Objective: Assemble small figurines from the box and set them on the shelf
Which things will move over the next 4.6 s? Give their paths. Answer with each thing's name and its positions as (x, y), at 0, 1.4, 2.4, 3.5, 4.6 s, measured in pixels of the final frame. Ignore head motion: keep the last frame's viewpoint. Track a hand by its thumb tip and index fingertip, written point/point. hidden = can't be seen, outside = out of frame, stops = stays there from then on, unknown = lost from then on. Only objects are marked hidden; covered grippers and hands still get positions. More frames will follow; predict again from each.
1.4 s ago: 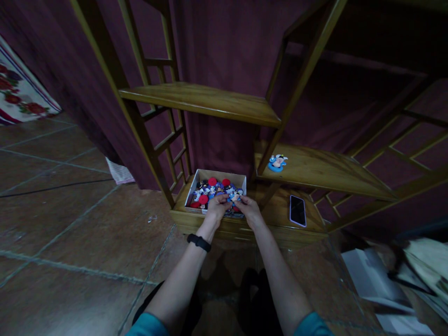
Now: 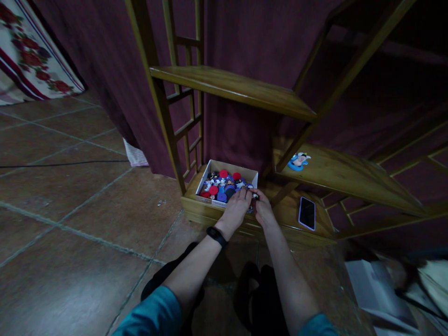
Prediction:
small blue and white figurine: (253, 198) (253, 198) (246, 191) stops
left hand: (244, 202)/(251, 194) (243, 203)/(252, 193) (247, 197)/(245, 192) (242, 193)/(239, 189) (243, 194)/(238, 191)

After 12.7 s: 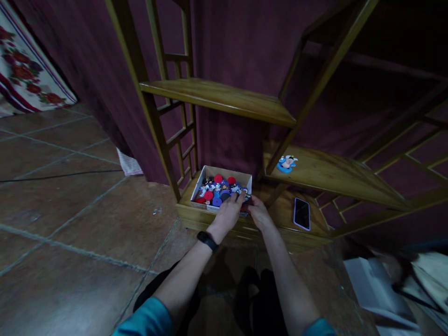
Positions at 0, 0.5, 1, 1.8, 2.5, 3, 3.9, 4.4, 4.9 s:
small blue and white figurine: (245, 200) (247, 201) (249, 202) (250, 203) (246, 200) (241, 198) (239, 195) stops
left hand: (237, 207)/(246, 192) (237, 208)/(249, 195) (238, 209)/(251, 196) (239, 208)/(252, 196) (237, 206)/(245, 192) (240, 205)/(240, 195) (236, 200)/(234, 197) (235, 198)/(232, 196) (236, 198)/(238, 198)

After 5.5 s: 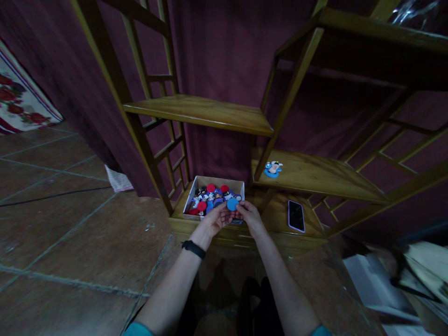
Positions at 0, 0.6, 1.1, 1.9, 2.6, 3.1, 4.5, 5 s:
left hand: (228, 202)/(232, 209) (230, 206)/(228, 204) (232, 207)/(230, 204) (228, 207)/(227, 201) (227, 206)/(225, 204) (227, 208)/(225, 205) (231, 208)/(228, 206) (228, 210)/(230, 204)

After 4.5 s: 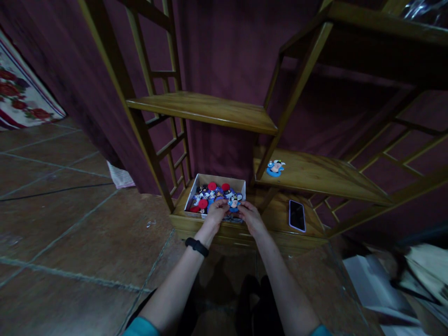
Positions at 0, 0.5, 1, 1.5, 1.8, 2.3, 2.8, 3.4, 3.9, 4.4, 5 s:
small blue and white figurine: (234, 203) (235, 205) (236, 206) (239, 207) (240, 209) stops
left hand: (232, 206)/(230, 204) (229, 208)/(231, 202) (231, 210)/(236, 204) (230, 214)/(238, 204) (232, 215)/(240, 206) stops
right hand: (237, 205)/(237, 204) (237, 206)/(237, 204) (237, 207)/(237, 204) (240, 210)/(240, 204) (240, 211)/(240, 204) (241, 214)/(240, 206) stops

